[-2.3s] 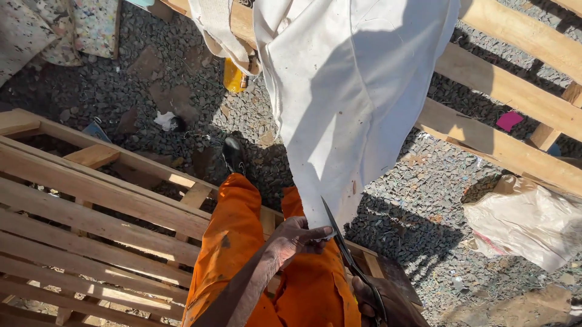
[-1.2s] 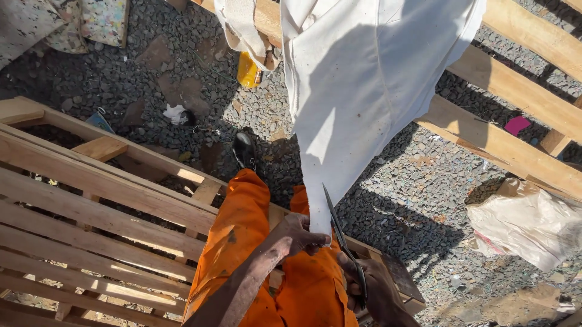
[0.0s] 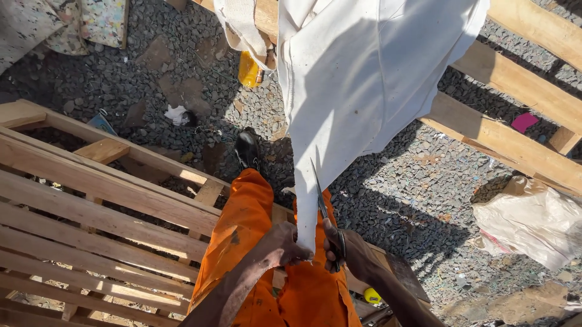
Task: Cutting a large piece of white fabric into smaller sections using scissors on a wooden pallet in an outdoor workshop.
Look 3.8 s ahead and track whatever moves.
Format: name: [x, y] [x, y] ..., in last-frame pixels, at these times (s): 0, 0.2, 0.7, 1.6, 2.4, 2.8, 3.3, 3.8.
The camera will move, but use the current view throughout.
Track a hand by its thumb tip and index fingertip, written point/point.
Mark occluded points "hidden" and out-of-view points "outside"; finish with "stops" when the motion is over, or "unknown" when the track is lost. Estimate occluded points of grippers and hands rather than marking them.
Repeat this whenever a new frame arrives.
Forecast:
large metal scissors: [326, 216] [325, 216] [319, 199] [323, 161] [316, 144] [316, 134] [311, 108] [311, 104]
large white fabric sheet: [368, 73] [369, 72] [365, 70] [375, 59] [378, 50] [384, 42] [390, 32] [389, 14]
left hand: [312, 254]/[304, 253] [306, 258]/[296, 257] [301, 264]/[289, 258] [304, 276]/[292, 264] [296, 278]/[289, 269] [292, 284]/[288, 270] [280, 280]/[284, 273] [282, 224]/[264, 195]
right hand: [328, 220]/[327, 252] [323, 217]/[331, 250] [319, 207]/[320, 235] [322, 175]/[320, 202] [315, 149]/[319, 180] [314, 136]/[318, 168] [307, 117]/[310, 150] [306, 106]/[314, 138]

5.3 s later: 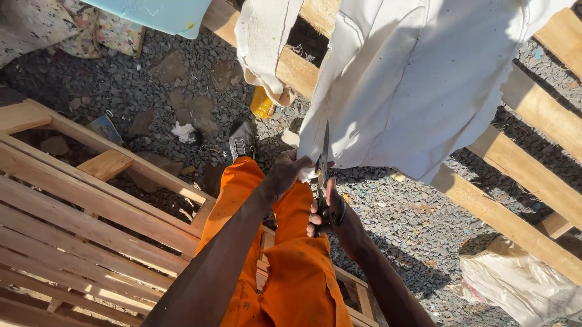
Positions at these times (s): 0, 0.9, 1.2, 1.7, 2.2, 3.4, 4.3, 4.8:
large metal scissors: [323, 178] [313, 154] [317, 143] [317, 157] [305, 132] [306, 123] [320, 131] [307, 125]
large white fabric sheet: [420, 80] [411, 80] [411, 80] [411, 81] [402, 84] [402, 86] [407, 83] [407, 90]
left hand: [315, 164]/[315, 163] [296, 161]/[297, 168] [295, 153]/[298, 159] [312, 133]/[305, 120] [293, 118]/[287, 113] [295, 103]/[276, 101] [316, 110]/[307, 88] [287, 70]/[275, 62]
right hand: [330, 180]/[311, 212] [321, 147]/[310, 183] [321, 139]/[317, 174] [311, 167]/[314, 197] [312, 136]/[301, 170] [310, 129]/[298, 161] [317, 141]/[308, 171] [310, 147]/[298, 164]

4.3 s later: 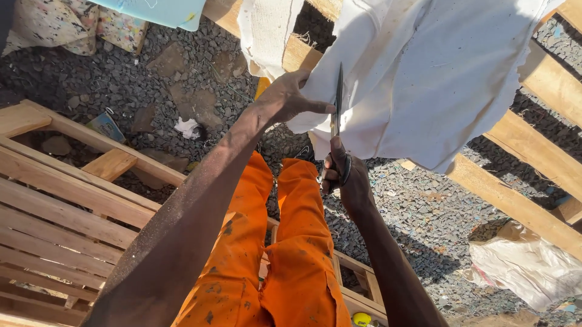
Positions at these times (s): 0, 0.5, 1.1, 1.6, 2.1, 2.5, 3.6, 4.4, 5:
large metal scissors: [336, 129] [322, 124] [332, 107] [339, 101] [338, 98] [331, 122] [337, 116] [339, 114] [344, 113]
large white fabric sheet: [427, 74] [425, 81] [429, 78] [430, 74] [430, 74] [429, 70] [434, 62] stops
left hand: [329, 107]/[318, 83] [297, 64]/[283, 55] [322, 66]/[292, 65] [333, 85]/[325, 90] [326, 88]/[318, 87] [321, 95]/[311, 93] [329, 101]/[324, 101] [322, 119]/[308, 113] [344, 91]/[334, 94]
right hand: [333, 140]/[323, 171] [327, 148]/[313, 164] [343, 117]/[323, 150] [346, 112]/[326, 146] [349, 100]/[329, 137] [340, 137]/[309, 161] [346, 129]/[315, 155] [335, 122]/[331, 157] [344, 120]/[335, 154]

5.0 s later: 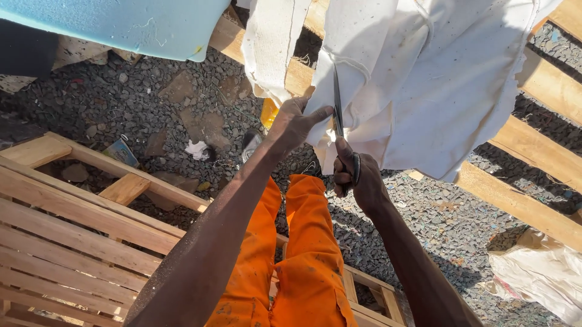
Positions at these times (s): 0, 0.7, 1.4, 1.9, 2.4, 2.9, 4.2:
large metal scissors: [340, 132] [337, 113] [341, 94] [338, 84] [337, 61] [339, 49] [333, 9]
large white fabric sheet: [423, 82] [428, 81] [429, 82] [428, 79] [422, 78] [420, 77] [405, 53]
left hand: [340, 110]/[331, 114] [332, 116]/[324, 116] [321, 127]/[317, 125] [315, 133]/[312, 131] [311, 136]/[310, 135] [306, 150]/[309, 146] [290, 163]/[290, 165]
right hand: [340, 138]/[335, 170] [340, 119]/[321, 153] [346, 98]/[333, 134] [343, 87]/[332, 122] [345, 62]/[332, 102] [346, 49]/[329, 88] outside/[336, 44]

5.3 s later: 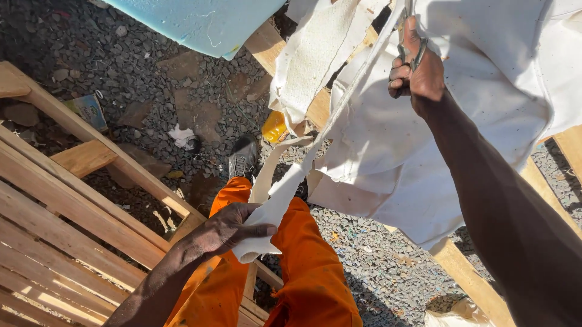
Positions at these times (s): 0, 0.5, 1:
large metal scissors: [405, 32] [393, 28] [394, 33]
narrow white fabric strip: [291, 182] [263, 196] [223, 215]
left hand: [275, 230]/[278, 227] [258, 232]/[255, 233] [214, 248]/[213, 238]
right hand: [410, 17]/[396, 26] [387, 19]/[379, 37] [392, 16]/[384, 44]

